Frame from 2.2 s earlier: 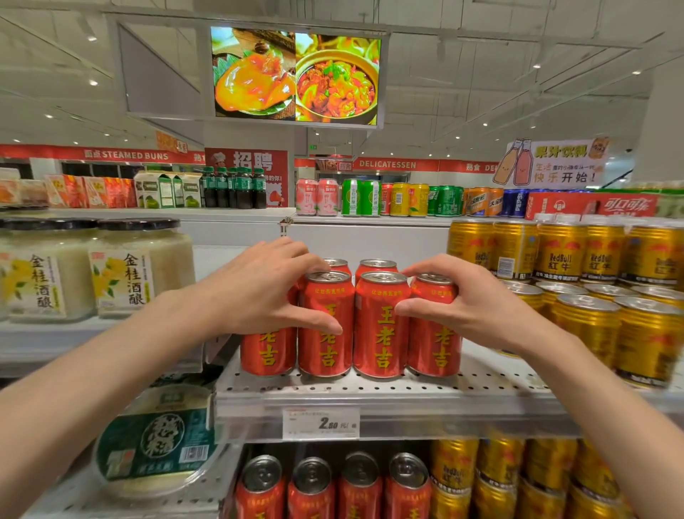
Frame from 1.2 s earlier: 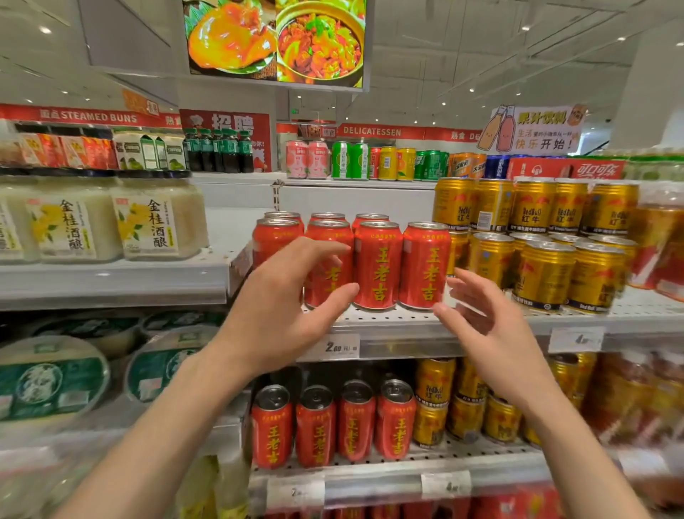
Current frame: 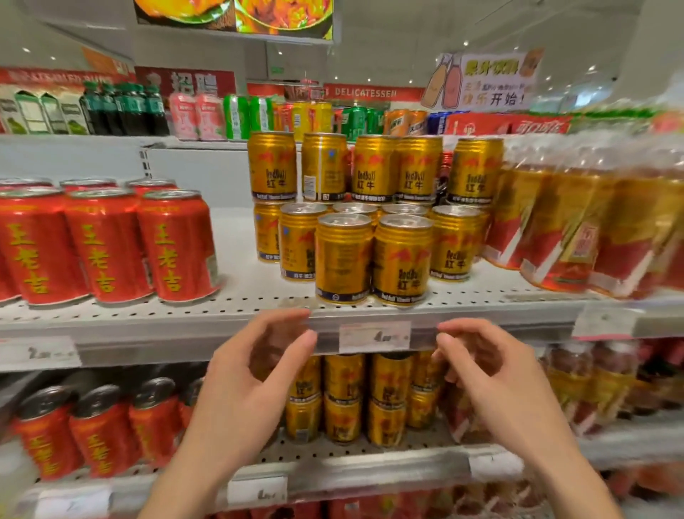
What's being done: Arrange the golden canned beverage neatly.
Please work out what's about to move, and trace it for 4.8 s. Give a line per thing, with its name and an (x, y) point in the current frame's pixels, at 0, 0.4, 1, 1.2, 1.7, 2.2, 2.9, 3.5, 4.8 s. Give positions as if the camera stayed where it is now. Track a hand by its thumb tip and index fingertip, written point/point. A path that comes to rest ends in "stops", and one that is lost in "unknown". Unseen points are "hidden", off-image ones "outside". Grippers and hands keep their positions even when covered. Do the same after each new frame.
gold Red Bull can: (344, 258) (344, 258) (344, 258) (344, 258) (345, 259) (339, 261) (291, 170) (291, 172) (275, 177)
gold Red Bull can: (403, 260) (403, 260) (401, 260) (402, 261) (400, 260) (430, 261) (426, 262) (404, 262) (404, 262)
gold Red Bull can: (301, 242) (301, 242) (301, 241) (295, 242) (293, 243) (293, 243) (293, 243) (293, 243) (272, 258)
left hand: (313, 339)/(316, 316) (327, 251)/(320, 208) (312, 236)/(309, 203) (304, 236)/(301, 205) (354, 243)/(341, 212) (364, 260)/(346, 220) (300, 154)/(286, 119) (291, 161)/(266, 107) (289, 237)/(260, 182)
right hand: (443, 338)/(437, 335) (400, 252)/(418, 209) (388, 255)/(403, 225) (389, 255)/(405, 224) (390, 254)/(404, 223) (422, 255)/(430, 222) (405, 258)/(412, 222) (380, 258)/(386, 221) (382, 258)/(387, 224)

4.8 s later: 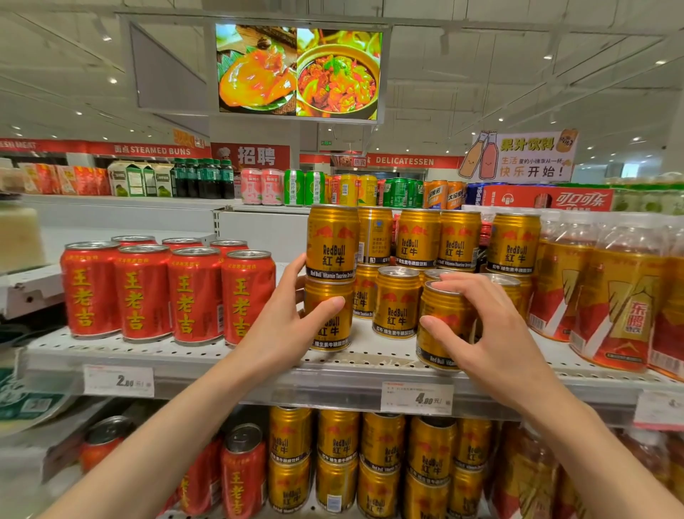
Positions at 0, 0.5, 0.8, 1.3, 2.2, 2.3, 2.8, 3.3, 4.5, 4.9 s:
gold Red Bull can: (446, 325) (446, 326) (415, 330) (479, 330) (555, 326) stops
gold Red Bull can: (328, 314) (328, 314) (329, 298) (329, 298) (329, 298) (329, 301) (332, 313) (327, 314) (329, 312) (330, 308)
gold Red Bull can: (397, 302) (397, 302) (397, 302) (407, 304) (400, 306) (400, 305) (394, 307) (376, 312) stops
gold Red Bull can: (436, 276) (436, 276) (436, 276) (436, 276) (436, 276) (436, 276) (436, 276) (436, 276) (427, 314) (431, 314)
gold Red Bull can: (507, 290) (507, 290) (507, 290) (507, 290) (507, 290) (507, 290) (507, 290) (507, 290) (507, 290) (505, 312)
left hand: (341, 295)/(320, 247) (338, 300)/(315, 244) (325, 314)/(310, 257) (415, 304)/(423, 270) (412, 284)/(420, 262) (404, 287)/(412, 262) (345, 308)/(301, 247) (340, 305)/(319, 246) (357, 313)/(330, 253) (345, 309)/(323, 258)
right hand: (425, 320)/(430, 288) (430, 322)/(432, 284) (403, 320)/(406, 288) (464, 318)/(465, 288) (533, 317)/(537, 283) (518, 305)/(520, 278) (378, 290)/(397, 276) (367, 282)/(382, 276) (414, 302)/(418, 276) (478, 293)/(477, 263)

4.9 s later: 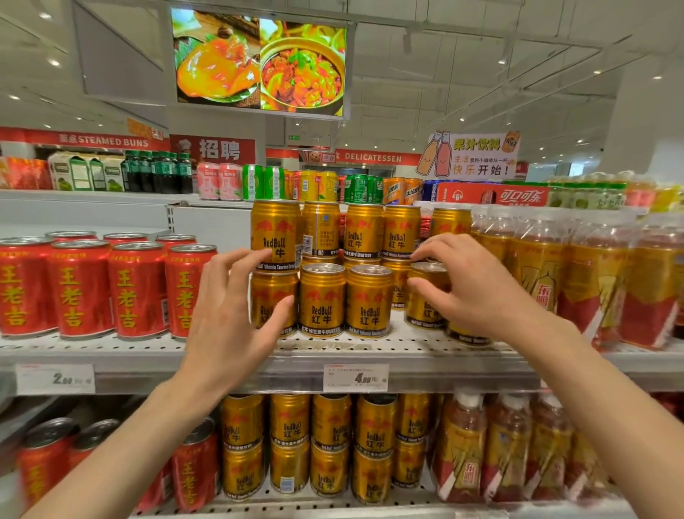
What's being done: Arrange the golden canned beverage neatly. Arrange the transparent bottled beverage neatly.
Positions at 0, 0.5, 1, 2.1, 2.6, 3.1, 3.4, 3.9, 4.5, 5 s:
gold Red Bull can: (470, 319) (470, 319) (470, 319) (462, 301) stops
gold Red Bull can: (369, 301) (371, 302) (372, 302) (372, 310) (376, 306) (381, 304) (383, 303) stops
gold Red Bull can: (427, 295) (429, 296) (417, 302) stops
left hand: (287, 299)/(265, 250) (392, 298)/(387, 265) (392, 299)/(384, 269) (429, 286)/(424, 268) (406, 288)/(396, 264) (384, 299)/(370, 268) (383, 305)/(375, 268) (377, 407)/(379, 373) (503, 436)/(499, 414) (574, 414)/(569, 392)
right hand: (408, 280)/(409, 253) (420, 284)/(430, 269) (411, 289)/(421, 273) (454, 296)/(449, 268) (440, 298)/(439, 259) (428, 302)/(423, 269) (433, 302)/(437, 261) (485, 416)/(483, 393) (606, 455)/(594, 442) (659, 431)/(647, 426)

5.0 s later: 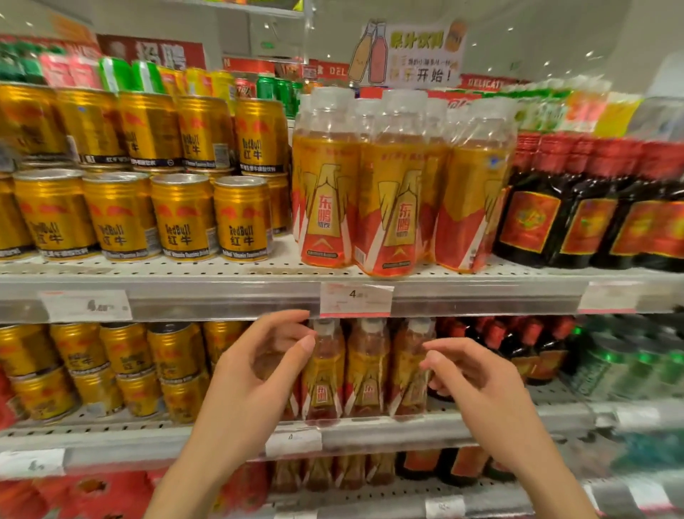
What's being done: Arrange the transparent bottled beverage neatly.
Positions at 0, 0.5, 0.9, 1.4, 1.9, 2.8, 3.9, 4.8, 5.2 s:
clear bottle of amber drink: (327, 182) (327, 182) (329, 188) (314, 187) (315, 188) (313, 186) (317, 193) (323, 197) (323, 197)
clear bottle of amber drink: (393, 187) (393, 187) (395, 195) (392, 195) (389, 194) (370, 187) stops
clear bottle of amber drink: (473, 189) (473, 189) (473, 189) (473, 189) (473, 189) (473, 189) (465, 203) (489, 196) (492, 195)
clear bottle of amber drink: hidden hidden hidden (429, 160) (429, 160) (429, 160) (429, 160) (420, 184) (420, 184)
left hand: (310, 341)/(313, 318) (316, 258)/(314, 222) (348, 185)/(300, 109) (343, 191)/(291, 90) (329, 185)/(310, 103) (324, 183)/(306, 99) (375, 160)/(373, 99) (459, 116)/(433, 104) (461, 113)/(435, 96)
right hand: (428, 356)/(420, 351) (414, 249)/(422, 228) (371, 219)/(421, 178) (373, 219)/(420, 183) (367, 219)/(420, 183) (361, 221)/(406, 161) (446, 189)/(454, 167) (478, 150)/(508, 77) (491, 147)/(522, 61)

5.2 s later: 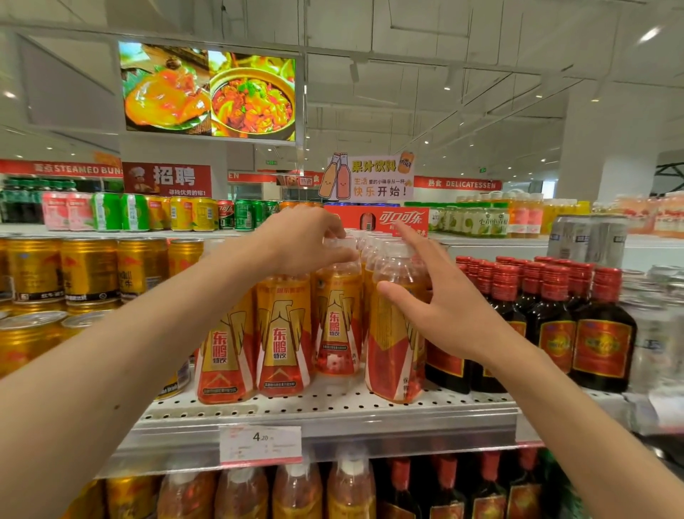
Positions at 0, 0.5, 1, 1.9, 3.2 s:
clear bottle of amber drink: (226, 334) (226, 334) (223, 321) (222, 321) (229, 320)
clear bottle of amber drink: (395, 323) (384, 326) (355, 326) (375, 306) (375, 305)
clear bottle of amber drink: (339, 308) (334, 306) (334, 306) (348, 313) (352, 314)
left hand: (361, 249)/(345, 232) (289, 271)/(269, 214) (261, 331)/(187, 252) (251, 339)/(183, 273) (249, 337)/(203, 281)
right hand: (379, 284)/(396, 213) (373, 305)/(406, 240) (343, 331)/(382, 264) (317, 332)/(373, 270) (321, 333)/(373, 292)

